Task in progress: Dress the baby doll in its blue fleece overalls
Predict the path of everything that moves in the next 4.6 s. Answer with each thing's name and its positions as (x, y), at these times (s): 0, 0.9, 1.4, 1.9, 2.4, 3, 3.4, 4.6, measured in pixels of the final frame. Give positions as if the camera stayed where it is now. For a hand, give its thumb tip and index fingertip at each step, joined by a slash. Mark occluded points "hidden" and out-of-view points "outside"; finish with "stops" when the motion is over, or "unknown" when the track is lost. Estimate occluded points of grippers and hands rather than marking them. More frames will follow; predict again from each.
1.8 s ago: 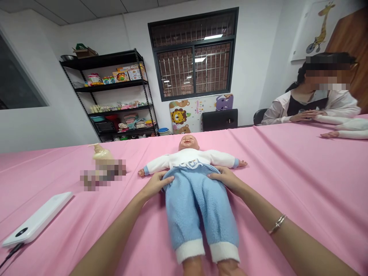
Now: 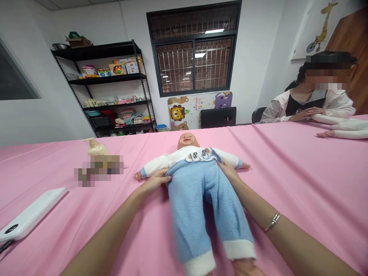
blue fleece overalls: (204, 193) (201, 194) (197, 197) (198, 197) (198, 195) (197, 196) stops
left hand: (174, 178)/(178, 175) (171, 167)/(172, 166) (173, 168)/(172, 161) (174, 171)/(172, 172) (170, 167)/(172, 162) (170, 165)/(174, 163) (168, 167)/(172, 163) (171, 169)/(167, 160)
right hand: (212, 159)/(210, 156) (207, 165)/(209, 170) (211, 164)/(213, 166) (207, 168)/(212, 170) (209, 164)/(209, 171) (209, 160)/(205, 167) (210, 170)/(209, 169) (214, 163)/(215, 165)

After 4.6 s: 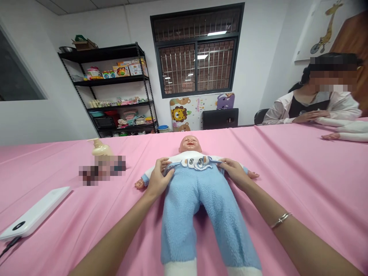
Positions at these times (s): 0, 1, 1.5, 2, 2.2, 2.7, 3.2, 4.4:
left hand: (173, 169)/(169, 160) (175, 171)/(173, 160) (175, 171)/(171, 160) (175, 171)/(171, 161) (175, 171)/(172, 159) (178, 174)/(169, 160) (183, 178)/(178, 163) (168, 170)/(162, 156)
right hand: (216, 164)/(217, 166) (213, 169)/(211, 165) (214, 169)/(212, 166) (213, 168)/(210, 167) (215, 164)/(214, 165) (188, 146)/(189, 136) (145, 171)/(144, 158) (161, 147)/(166, 144)

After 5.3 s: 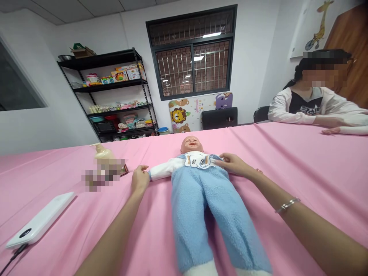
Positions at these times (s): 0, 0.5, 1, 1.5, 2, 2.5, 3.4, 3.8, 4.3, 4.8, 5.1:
left hand: (145, 174)/(148, 168) (162, 166)/(164, 163) (174, 168)/(172, 173) (174, 168)/(177, 171) (175, 168)/(177, 172) (182, 173)/(181, 163) (220, 169)/(225, 170) (214, 159)/(215, 146) (220, 159)/(221, 146) (219, 162)/(219, 154) (222, 165)/(220, 161)
right hand: (214, 161)/(217, 162) (220, 167)/(219, 167) (224, 172)/(223, 176) (224, 173)/(223, 177) (223, 167)/(219, 168) unknown

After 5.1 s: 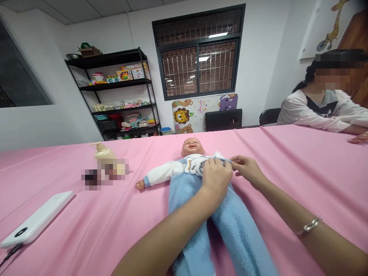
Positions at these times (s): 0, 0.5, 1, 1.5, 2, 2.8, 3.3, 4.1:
baby doll in white top: (196, 178) (199, 181) (203, 180) (201, 179) stops
blue fleece overalls: (208, 206) (204, 206) (209, 208) (208, 205) (210, 205) (202, 201) (205, 200) (206, 200)
left hand: (226, 171)/(224, 166) (242, 182)/(242, 181) (201, 170)/(199, 165) (179, 170)/(181, 174) (179, 171)/(181, 175) (176, 169)/(175, 175) (177, 172)/(176, 177) (175, 171)/(174, 179)
right hand: (229, 164)/(229, 163) (209, 154)/(210, 154) (224, 172)/(218, 161) (220, 166)/(224, 178) (229, 168)/(223, 166) (220, 178)/(221, 178) (222, 173)/(224, 175) (225, 174)/(223, 168)

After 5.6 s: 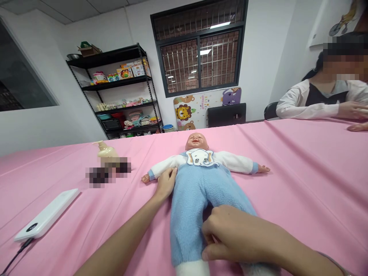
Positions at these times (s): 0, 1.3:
right hand: (206, 257)/(215, 250) (226, 168)/(222, 169)

